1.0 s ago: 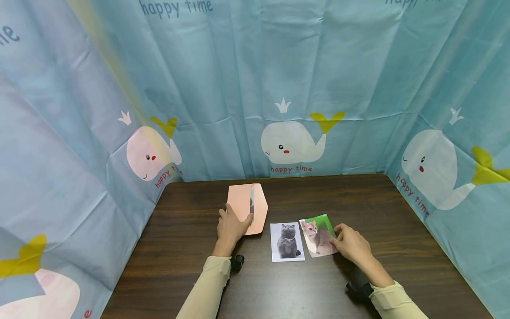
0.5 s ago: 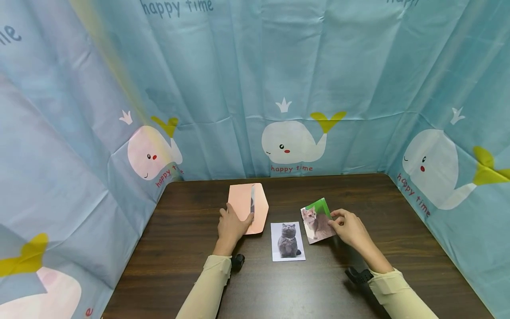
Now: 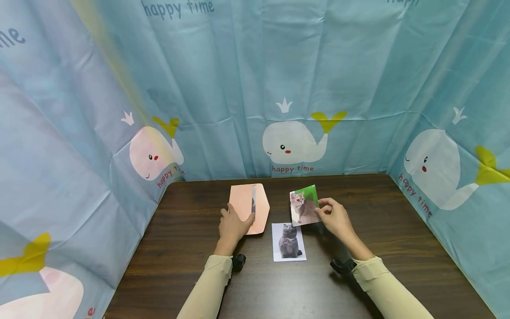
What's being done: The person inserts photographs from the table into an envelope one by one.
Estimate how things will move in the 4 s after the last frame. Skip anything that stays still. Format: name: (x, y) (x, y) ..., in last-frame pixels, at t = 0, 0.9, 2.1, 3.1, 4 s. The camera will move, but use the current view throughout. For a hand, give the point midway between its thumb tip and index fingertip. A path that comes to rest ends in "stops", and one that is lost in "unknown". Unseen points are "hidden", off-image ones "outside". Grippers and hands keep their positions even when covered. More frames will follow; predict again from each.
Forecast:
kitten photo with green background: (304, 206) (273, 199) (259, 198) (255, 196) (253, 195)
right hand: (313, 208) (280, 200) (261, 199) (253, 202) (248, 202)

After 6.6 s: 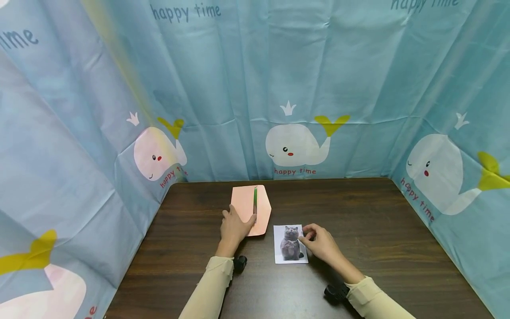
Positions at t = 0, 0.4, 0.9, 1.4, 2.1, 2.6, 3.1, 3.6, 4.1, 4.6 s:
gray cat photo with white background: (290, 244) (290, 244) (291, 244) (289, 244) (288, 246) (287, 247) (286, 248) (289, 240) (291, 220) (283, 208)
right hand: (297, 237) (301, 244) (296, 246) (294, 250) (295, 253) (294, 257) (296, 252) (297, 240) (300, 220) (292, 209)

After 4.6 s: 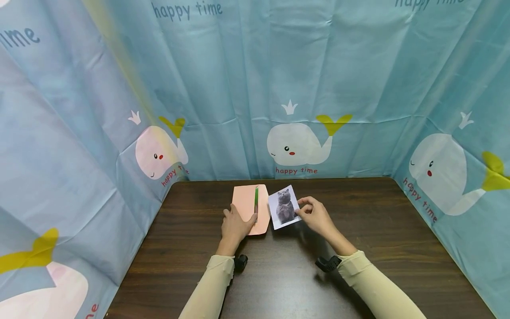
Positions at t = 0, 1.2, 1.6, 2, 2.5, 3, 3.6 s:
gray cat photo with white background: (284, 207) (267, 198) (263, 199) (261, 199) (259, 199) stops
right hand: (293, 209) (272, 200) (266, 201) (263, 202) (259, 204) (255, 204) (252, 205)

